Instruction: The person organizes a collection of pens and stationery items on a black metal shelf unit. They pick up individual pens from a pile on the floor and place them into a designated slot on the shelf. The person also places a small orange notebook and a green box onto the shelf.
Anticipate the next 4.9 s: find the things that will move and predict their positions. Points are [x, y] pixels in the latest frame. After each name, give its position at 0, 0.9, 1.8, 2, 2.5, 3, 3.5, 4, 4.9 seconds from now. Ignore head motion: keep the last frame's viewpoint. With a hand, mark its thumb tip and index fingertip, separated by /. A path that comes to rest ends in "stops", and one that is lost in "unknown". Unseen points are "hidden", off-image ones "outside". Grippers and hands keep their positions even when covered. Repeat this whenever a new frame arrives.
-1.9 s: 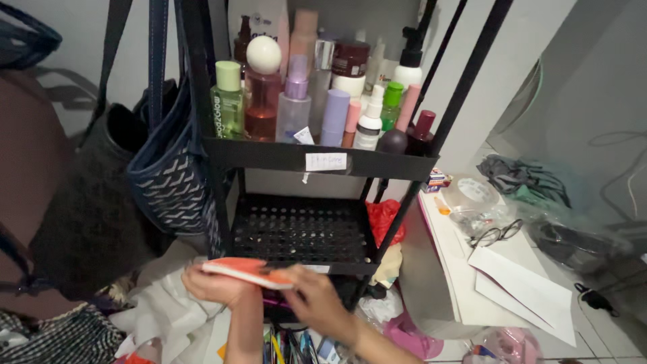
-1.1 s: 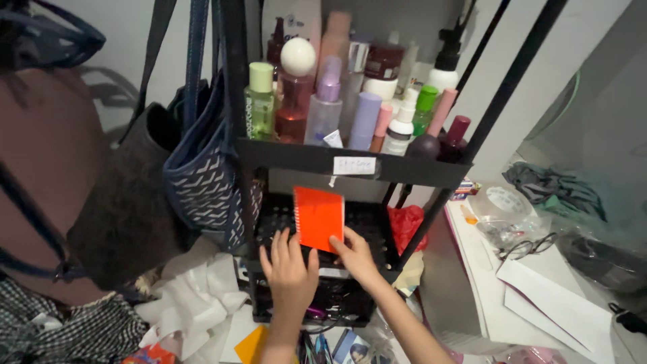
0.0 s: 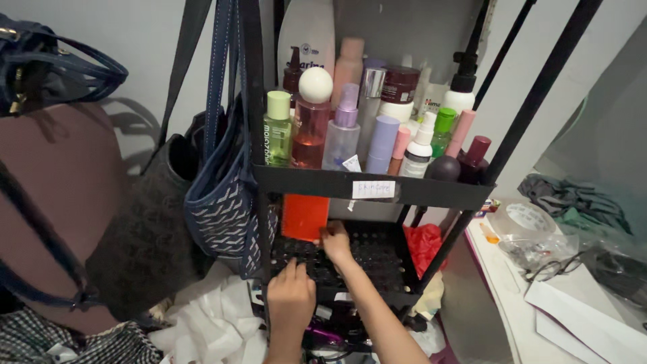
green and white receipt booklet: hidden hidden hidden hidden hidden outside outside outside [282, 262]
white and teal pad with yellow back: hidden hidden hidden hidden outside outside [285, 363] [289, 358] [337, 266]
left hand: [310, 280]/[302, 264] [307, 277]/[302, 266] [301, 302]/[290, 296] [283, 337]/[276, 334] outside outside/[272, 363] outside outside [293, 312]/[250, 269]
right hand: [323, 228]/[322, 227] [326, 220]/[332, 212] [325, 230]/[332, 219] [302, 283]/[304, 278] outside outside outside [294, 358]/[290, 353] [337, 257]/[335, 242]

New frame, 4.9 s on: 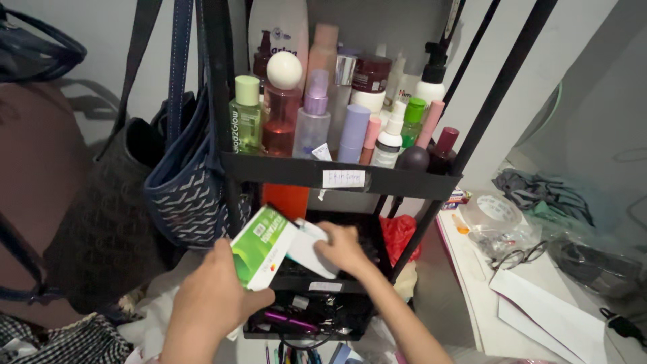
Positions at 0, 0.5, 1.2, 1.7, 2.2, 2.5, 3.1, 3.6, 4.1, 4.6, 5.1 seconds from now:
green and white receipt booklet: [263, 249] [263, 249] [304, 213] [295, 231] stops
white and teal pad with yellow back: [311, 252] [300, 248] [282, 242] stops
left hand: [269, 296]/[226, 255] [268, 296]/[230, 258] [297, 256]/[281, 222] [304, 264]/[286, 252] [299, 260]/[287, 252] [302, 274]/[294, 274] outside [269, 358]/[262, 360] [274, 344]/[264, 347] [275, 344]/[264, 353] outside/[258, 363]
right hand: [317, 244]/[315, 230] [282, 256]/[280, 240] [349, 217]/[348, 209] [320, 239]/[332, 222] [316, 244]/[323, 232] [317, 245]/[322, 231] [305, 348]/[312, 344] outside [324, 337]/[328, 335] [347, 363]/[348, 363] outside

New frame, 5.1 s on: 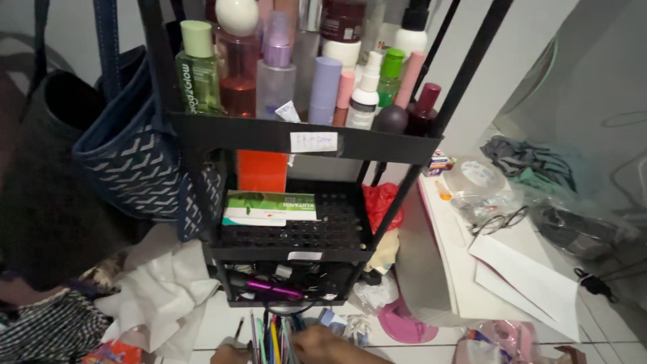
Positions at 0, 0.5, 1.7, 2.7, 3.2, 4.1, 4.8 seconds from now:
bunch of dark and clear pens: [238, 333] [254, 346] [236, 331] [252, 330] [249, 338] [253, 323] [266, 351]
left hand: [258, 341]/[240, 340] [264, 359]/[251, 354] [250, 338]/[235, 346] [260, 341]/[251, 338] [257, 345]/[248, 340] [263, 331]/[263, 329] [264, 363]/outside
right hand: [294, 349]/[296, 346] [297, 348]/[298, 347] [285, 350]/[288, 349] [329, 330]/[330, 330] [337, 330]/[330, 319] [320, 324]/[316, 310] [287, 332]/[290, 312]

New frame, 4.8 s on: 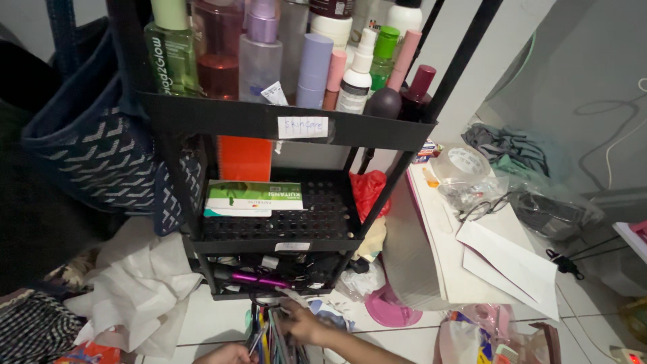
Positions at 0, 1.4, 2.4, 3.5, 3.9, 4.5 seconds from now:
bunch of dark and clear pens: [257, 342] [258, 329] hidden [225, 332] [231, 327] [240, 311]
left hand: [254, 354]/[263, 357] [269, 338]/[266, 344] [260, 331]/[267, 341] [243, 337]/[237, 330] [232, 317]/[239, 302] [239, 314]/[251, 289]
right hand: [277, 322]/[280, 302] [322, 326]/[306, 310] [317, 310]/[316, 305] [285, 334]/[281, 326] [260, 331]/[267, 338] [248, 338]/[256, 345]

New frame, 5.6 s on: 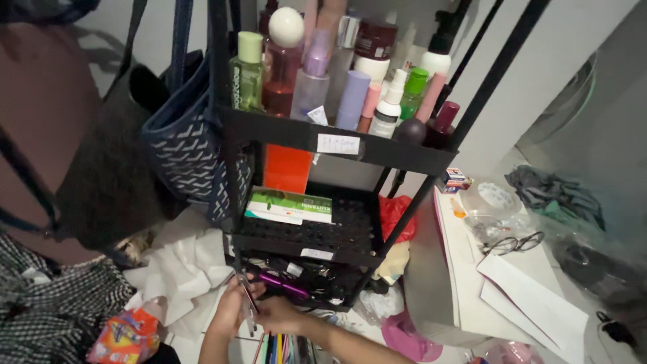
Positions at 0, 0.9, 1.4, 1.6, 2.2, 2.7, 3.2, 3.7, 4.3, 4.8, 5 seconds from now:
bunch of dark and clear pens: [248, 299] [261, 309] [207, 331] [206, 342] [211, 337] [246, 323] [235, 329] [235, 328] [250, 331] [256, 330] [263, 325]
left hand: [242, 284]/[250, 275] [258, 282]/[261, 289] [219, 313]/[218, 324] [209, 321]/[208, 324] [211, 315]/[215, 312] [253, 305]/[258, 310] [244, 309]/[246, 314] [246, 318]/[247, 314] [261, 315]/[266, 312] [269, 323]/[270, 320] [272, 319]/[277, 315]
right hand: [254, 318]/[255, 321] [266, 320]/[270, 318] [275, 342]/[276, 337] outside/[258, 360] [256, 325]/[256, 325] [268, 310]/[269, 312] [297, 347]/[296, 341] [337, 326]/[338, 318] [303, 353]/[311, 347] [280, 332]/[281, 334] [273, 330]/[274, 332]

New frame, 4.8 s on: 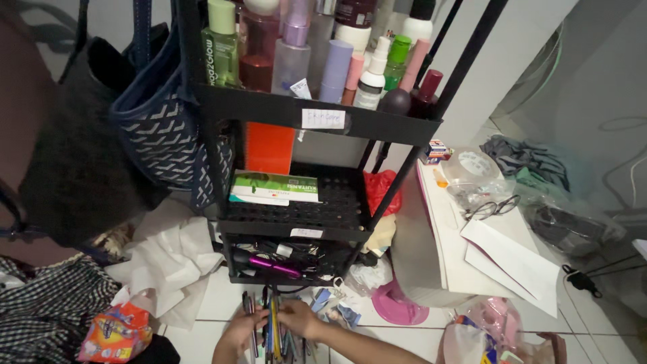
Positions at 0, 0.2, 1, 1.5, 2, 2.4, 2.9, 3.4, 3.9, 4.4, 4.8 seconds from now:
bunch of dark and clear pens: [250, 315] [256, 310] [233, 313] [234, 316] [233, 317] [227, 319] [248, 307] [241, 291] [244, 281] [249, 274] [262, 265]
left hand: [262, 308]/[264, 305] [266, 304]/[270, 300] [249, 298]/[243, 308] [246, 296]/[246, 309] [247, 302]/[246, 311] [243, 301]/[243, 312] [255, 290]/[268, 289] [252, 274]/[249, 280] [258, 266]/[256, 279] [269, 264]/[260, 272] [271, 257]/[273, 273]
right hand: [274, 315]/[276, 317] [267, 314]/[269, 316] [306, 322]/[308, 313] [304, 320]/[307, 313] [292, 312]/[299, 309] [285, 313]/[290, 306] [264, 312]/[271, 308] [259, 322]/[262, 308] [265, 323]/[266, 295] [295, 267]/[272, 282] [285, 261]/[259, 278]

